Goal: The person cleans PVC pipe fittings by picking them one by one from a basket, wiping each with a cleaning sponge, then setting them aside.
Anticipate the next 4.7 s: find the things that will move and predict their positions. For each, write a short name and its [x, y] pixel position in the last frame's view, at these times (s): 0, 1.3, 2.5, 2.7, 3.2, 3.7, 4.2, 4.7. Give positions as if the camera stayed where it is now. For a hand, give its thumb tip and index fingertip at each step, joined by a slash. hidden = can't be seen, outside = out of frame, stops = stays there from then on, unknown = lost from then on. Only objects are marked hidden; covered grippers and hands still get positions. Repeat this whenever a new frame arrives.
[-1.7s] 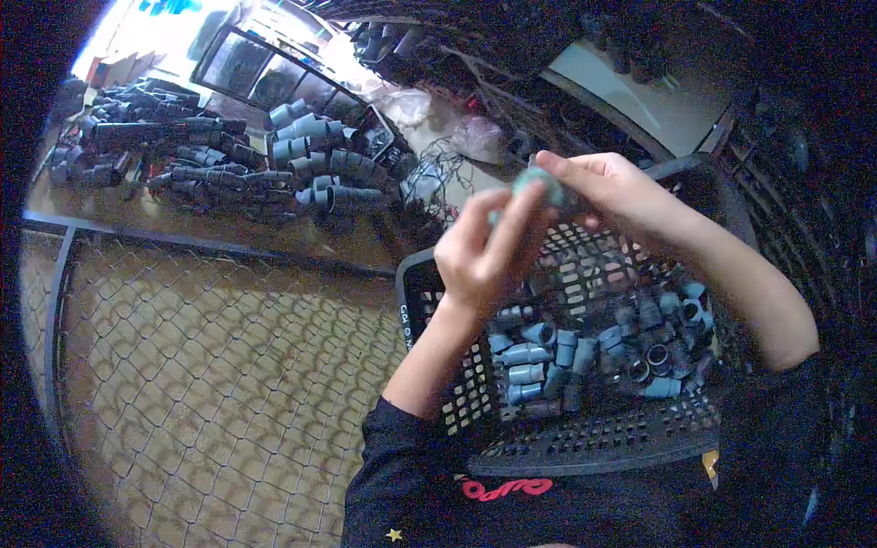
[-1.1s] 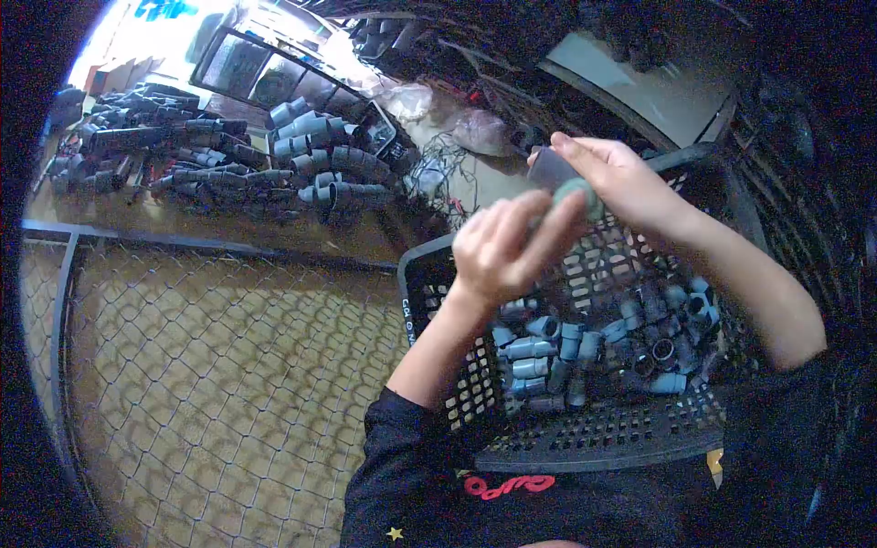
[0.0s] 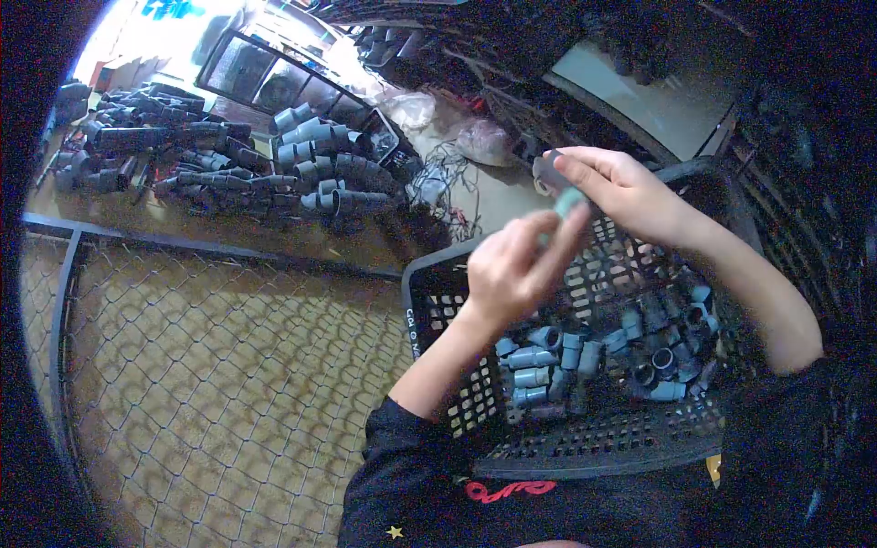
green cleaning sponge: [569, 204] [571, 201] [558, 197] [520, 174] [543, 216] [529, 228] [517, 202] [491, 189]
gray PVC pipe fitting: [556, 175] [561, 181] [565, 184] [570, 190] [585, 196] [575, 199] [569, 201] [561, 166]
left hand: [563, 240]/[576, 213] [564, 229]/[566, 200] [553, 230]/[560, 203] [523, 202]/[518, 175] [557, 232]/[540, 196] [556, 226]/[549, 207] [507, 194]/[516, 182] [497, 192]/[485, 166]
right hand: [560, 165]/[544, 171] [564, 152]/[546, 180] [559, 149]/[544, 186] [561, 149]/[546, 192] [574, 123]/[561, 180] [563, 157]/[567, 183] [549, 212]/[546, 202] [558, 169]/[544, 146]

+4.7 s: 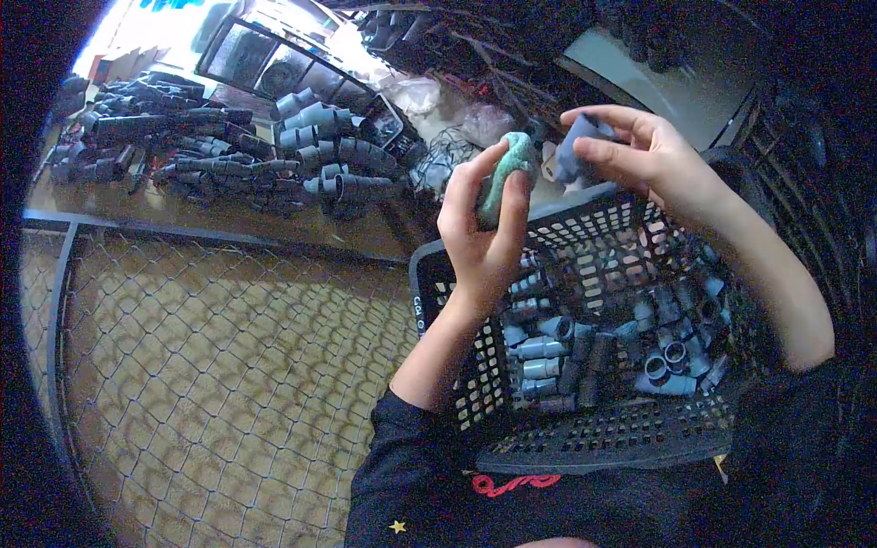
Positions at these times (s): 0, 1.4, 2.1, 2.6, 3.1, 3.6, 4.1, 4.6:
green cleaning sponge: [508, 170] [545, 196] [551, 205] [541, 197] [527, 198] [513, 195] stops
gray PVC pipe fitting: [584, 148] [572, 142] [592, 39] hidden hidden hidden hidden hidden
left hand: [515, 174]/[502, 145] [519, 168]/[547, 177] [541, 189]/[559, 199] [537, 187]/[547, 193] [518, 186]/[530, 195] [504, 182]/[518, 189] stops
right hand: [582, 151]/[564, 127] [603, 176]/[587, 141] [602, 58]/[593, 42] [595, 54]/[587, 39] [579, 34]/outside [583, 26]/[595, 12] [571, 83]/[581, 73] [565, 59]/[580, 48]

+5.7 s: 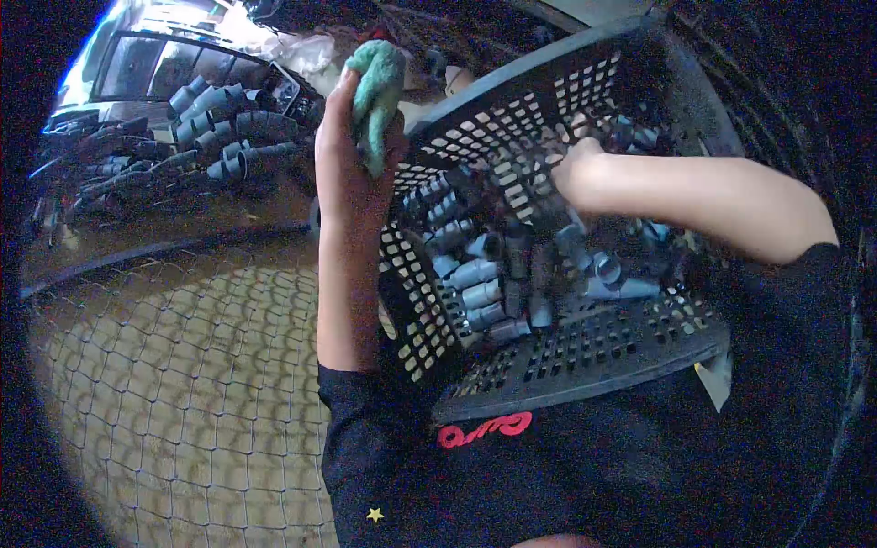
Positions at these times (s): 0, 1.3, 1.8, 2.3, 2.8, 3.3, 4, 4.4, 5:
green cleaning sponge: [377, 89] [446, 56] [416, 40] [495, 68] [429, 33] [475, 68] [498, 81] [461, 64] [490, 69]
gray PVC pipe fitting: hidden [427, 23] [433, 12] [454, 24] [451, 18] [457, 15] [459, 51] [453, 31] [458, 46]
left hand: [364, 91]/[368, 74] [441, 92]/[435, 45] [414, 80]/[401, 34] [481, 108]/[498, 66] [426, 71]/[419, 24] [454, 103]/[463, 61] [476, 119]/[494, 74] [444, 99]/[459, 55] [479, 115]/[506, 66]
right hand: [584, 218]/[577, 196] [458, 10]/[440, 62] [453, 4]/[443, 38] [472, 1]/[460, 25] outside/[475, 21] outside/[485, 15] [474, 23]/[451, 35] [466, 13]/[464, 25] [466, 16]/[465, 65]

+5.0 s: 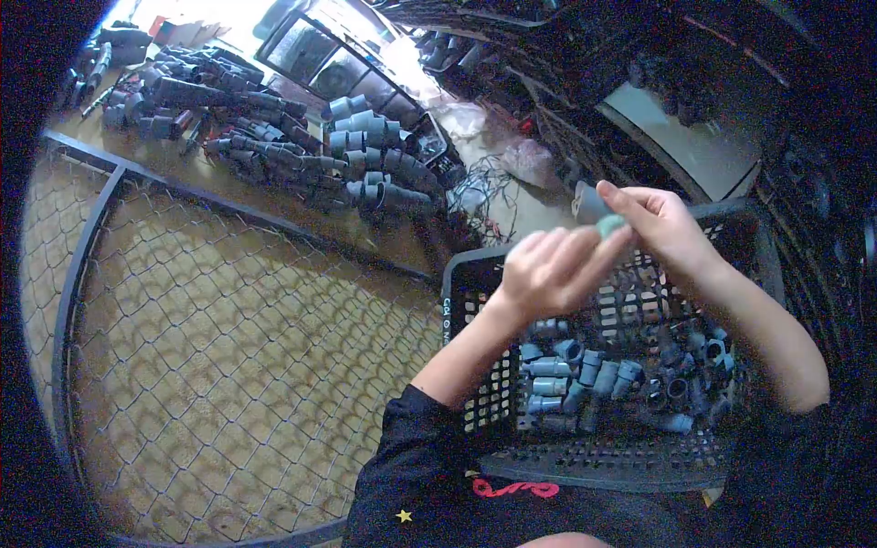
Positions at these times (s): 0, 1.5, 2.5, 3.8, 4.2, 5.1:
green cleaning sponge: [611, 227] [592, 210] [570, 194] [615, 235] [624, 240] [608, 219]
gray PVC pipe fitting: [596, 204] [615, 208] [601, 208] [602, 203] [599, 211] [604, 193]
left hand: [595, 256]/[621, 230] [578, 232]/[588, 201] [559, 212]/[564, 181] [591, 251]/[610, 227] [599, 254]/[617, 228] [595, 239]/[604, 212]
right hand: [607, 187]/[597, 217] [614, 178]/[602, 214] [616, 179]/[595, 188] [615, 180]/[599, 193] [607, 198]/[600, 211] [621, 171]/[624, 195]

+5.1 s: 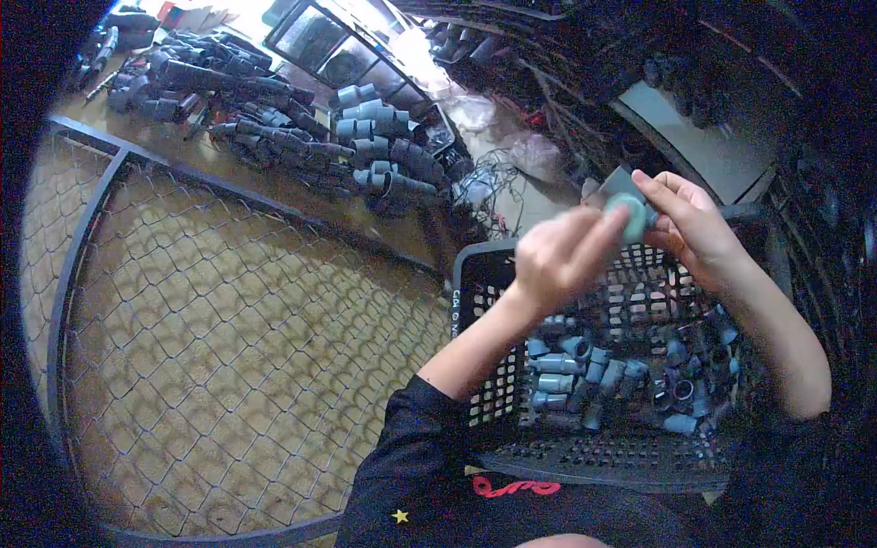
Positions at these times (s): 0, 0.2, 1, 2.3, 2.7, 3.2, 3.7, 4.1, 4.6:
green cleaning sponge: [626, 216] [607, 196] [611, 211] [596, 196] [599, 202] [633, 239] [611, 208] stops
gray PVC pipe fitting: [623, 190] [634, 198] [621, 196] [628, 206] [633, 203] [620, 203] [637, 205] [635, 213] [631, 215]
left hand: [611, 236]/[623, 209] [597, 219]/[603, 187] [597, 232]/[607, 201] [592, 219]/[590, 186] [591, 222]/[594, 193] [609, 255]/[628, 228] [600, 238]/[609, 211] [600, 234]/[598, 201] [602, 236]/[603, 204]
right hand: [642, 169]/[642, 193] [639, 173]/[635, 194] [633, 183]/[612, 206] [638, 185]/[613, 169] [635, 182]/[615, 187] [625, 192]/[606, 205] [631, 179]/[617, 212] [633, 182]/[621, 221] [627, 183]/[608, 218]

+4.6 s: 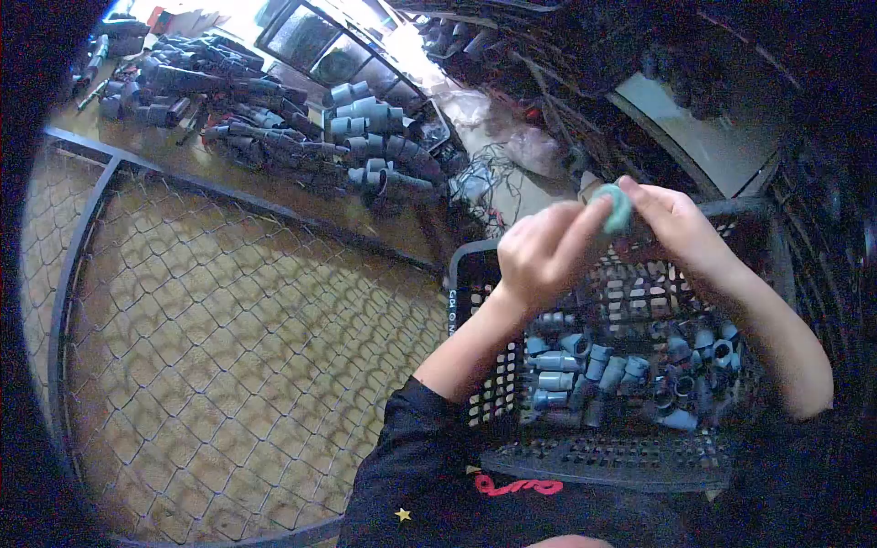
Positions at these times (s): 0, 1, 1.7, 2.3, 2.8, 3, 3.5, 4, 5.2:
green cleaning sponge: [611, 207] [609, 206] [603, 197] [611, 201] [597, 191] [571, 186] [596, 208] [605, 215] hidden
gray PVC pipe fitting: [632, 211] [633, 202] [625, 196] [626, 202] [632, 165] [629, 133] [663, 93] hidden hidden
left hand: [601, 233]/[602, 200] [604, 234]/[605, 200] [592, 220]/[598, 190] [596, 222]/[606, 194] [591, 215]/[594, 183] [571, 210]/[564, 174] [584, 238]/[588, 200] [594, 248]/[600, 205] [495, 174]/[470, 152]
right hand: [627, 178]/[607, 214] [633, 173]/[617, 204] [633, 174]/[613, 191] [633, 168]/[609, 204] [629, 155]/[634, 149] [631, 144]/[630, 123] [658, 97]/[649, 76] [628, 113]/[637, 98] [601, 352]/[610, 328]

